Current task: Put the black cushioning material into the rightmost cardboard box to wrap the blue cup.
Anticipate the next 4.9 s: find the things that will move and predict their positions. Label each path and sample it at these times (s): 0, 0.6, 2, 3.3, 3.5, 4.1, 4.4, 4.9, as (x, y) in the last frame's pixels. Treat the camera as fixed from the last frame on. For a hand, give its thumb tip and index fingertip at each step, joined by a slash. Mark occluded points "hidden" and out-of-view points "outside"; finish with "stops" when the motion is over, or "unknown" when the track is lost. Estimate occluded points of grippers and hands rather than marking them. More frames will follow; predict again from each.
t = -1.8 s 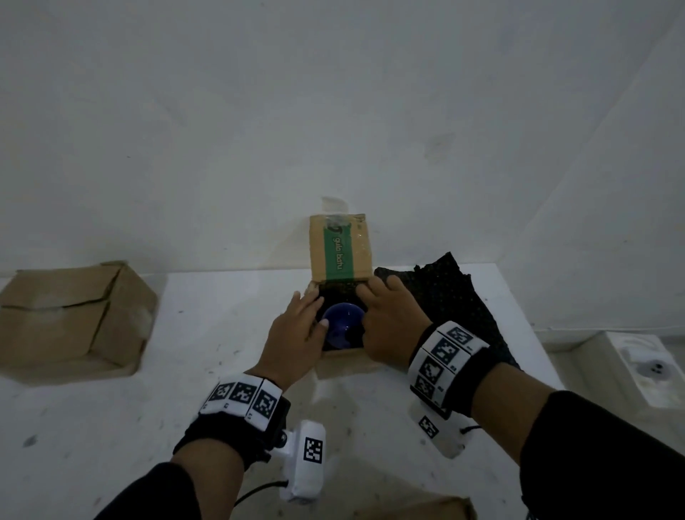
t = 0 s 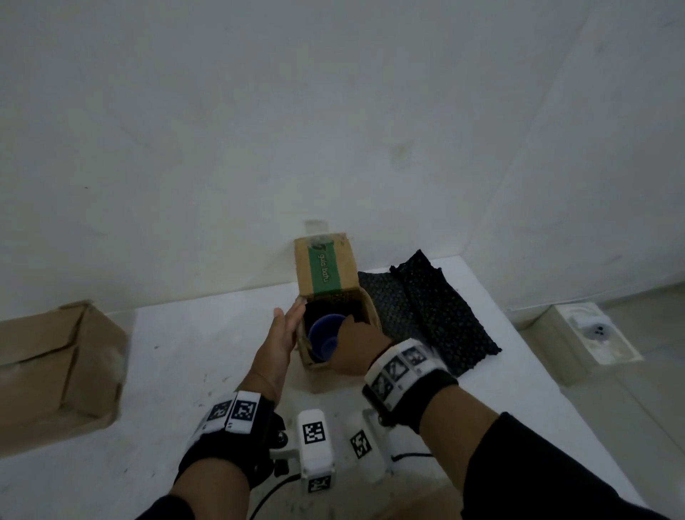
small cardboard box with green tape: (334, 314) (338, 316) (339, 329) stops
black bubble wrap sheet: (445, 311) (445, 311) (455, 300) (456, 253) (398, 263) (334, 302) (329, 307) (330, 307)
left hand: (282, 300)/(310, 297) (288, 314)/(310, 302) (449, 315)/(452, 294) (405, 265)/(405, 255) (339, 278)/(355, 272) (319, 322)/(317, 311) (316, 328)/(315, 302) (317, 331)/(320, 306)
right hand: (329, 352)/(347, 315) (326, 354)/(349, 296) (451, 331)/(463, 305) (470, 242)/(464, 242) (427, 259)/(409, 264) (342, 326)/(337, 308) (330, 320)/(336, 312) (331, 328)/(322, 320)

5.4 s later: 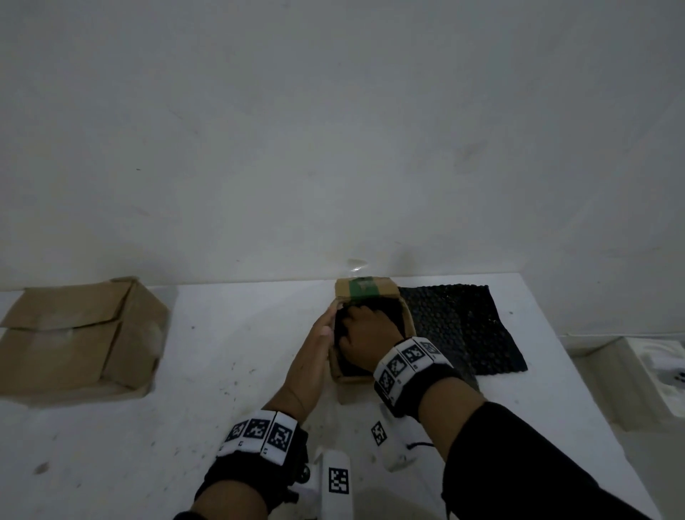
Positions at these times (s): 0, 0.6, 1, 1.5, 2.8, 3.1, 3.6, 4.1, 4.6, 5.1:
small cardboard box with green tape: (369, 335) (374, 333) (373, 335) (374, 338) (397, 350) (397, 350) (397, 350) (397, 350) (397, 350) (376, 347)
black bubble wrap sheet: (439, 324) (439, 324) (439, 324) (439, 324) (435, 330) (433, 329) (486, 317) (371, 313) (371, 337) (401, 340)
left hand: (334, 323)/(339, 299) (339, 328)/(338, 307) (338, 326)/(341, 303) (339, 333)/(344, 306) (471, 390)/(488, 340) (468, 390)/(475, 334) (459, 284)/(480, 282) (361, 304)/(373, 288) (355, 351)/(366, 342) (317, 311)/(347, 307)
right hand: (338, 329)/(341, 321) (342, 356)/(346, 340) (341, 343)/(347, 339) (354, 355)/(368, 316) (452, 408)/(453, 348) (476, 379)/(453, 357) (484, 327)/(491, 273) (393, 348)/(387, 290) (395, 341)/(377, 335) (354, 369)/(370, 375)

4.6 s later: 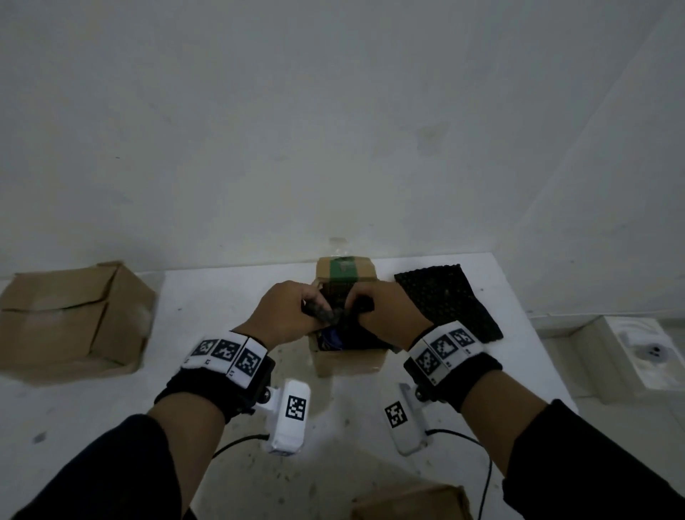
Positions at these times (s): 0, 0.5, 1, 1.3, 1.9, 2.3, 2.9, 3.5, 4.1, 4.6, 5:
black bubble wrap sheet: (342, 311) (369, 314) (349, 325) (359, 311) (359, 335) (349, 332) (364, 313) (371, 311) (369, 318) (368, 311) (370, 321)
left hand: (326, 323)/(334, 313) (290, 287)/(320, 284) (294, 293)/(314, 283) (295, 294)/(317, 283) (301, 303)/(318, 285) (306, 302)/(325, 287) (307, 309)/(324, 291) (307, 310)/(322, 291) (308, 313)/(322, 293) (310, 305)/(325, 289) (406, 279)/(405, 263)
right hand: (363, 313)/(346, 308) (326, 339)/(342, 346) (325, 346)/(338, 342) (314, 331)/(327, 327) (356, 334)/(345, 329) (329, 342)/(335, 332) (336, 348)/(342, 341) (344, 347)/(347, 341) (340, 349)/(346, 303) (340, 349)/(344, 310) (406, 325)/(398, 305)

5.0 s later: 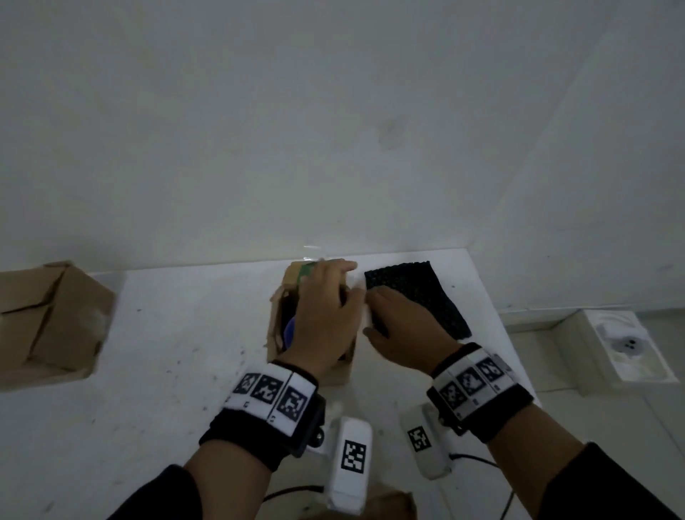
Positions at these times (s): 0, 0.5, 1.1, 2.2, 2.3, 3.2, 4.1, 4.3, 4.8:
small cardboard box with green tape: (300, 321) (300, 321) (300, 321) (300, 321) (300, 321) (318, 320) stops
black bubble wrap sheet: (418, 297) (413, 305) (428, 311) (317, 322) (312, 323) (317, 317) (309, 322) stops
left hand: (361, 279)/(361, 261) (412, 317)/(389, 300) (411, 314)/(402, 306) (290, 335)/(274, 313) (289, 336)/(268, 300) (250, 303)/(275, 290) (249, 303)/(272, 290) (251, 307)/(272, 290) (253, 310)/(272, 292)
right hand: (366, 326)/(358, 305) (435, 321)/(456, 299) (442, 316)/(443, 325) (347, 316)/(369, 282) (313, 318)/(319, 271) (277, 344)/(287, 305) (295, 338)/(297, 294) (279, 329)/(316, 295) (290, 328)/(313, 306)

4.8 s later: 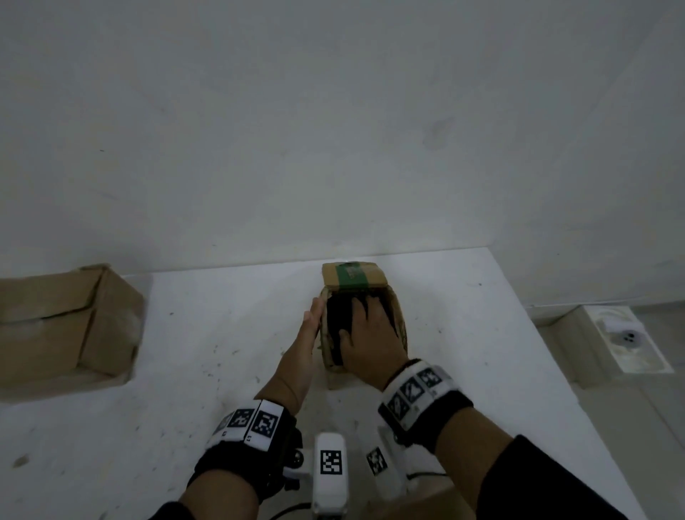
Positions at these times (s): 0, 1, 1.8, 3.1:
left hand: (308, 310)/(320, 292) (315, 265)/(319, 264) (353, 358)/(348, 319) (350, 355)/(346, 320)
right hand: (340, 327)/(355, 305) (386, 276)/(395, 262) (380, 338)/(375, 302) (372, 375)/(341, 307)

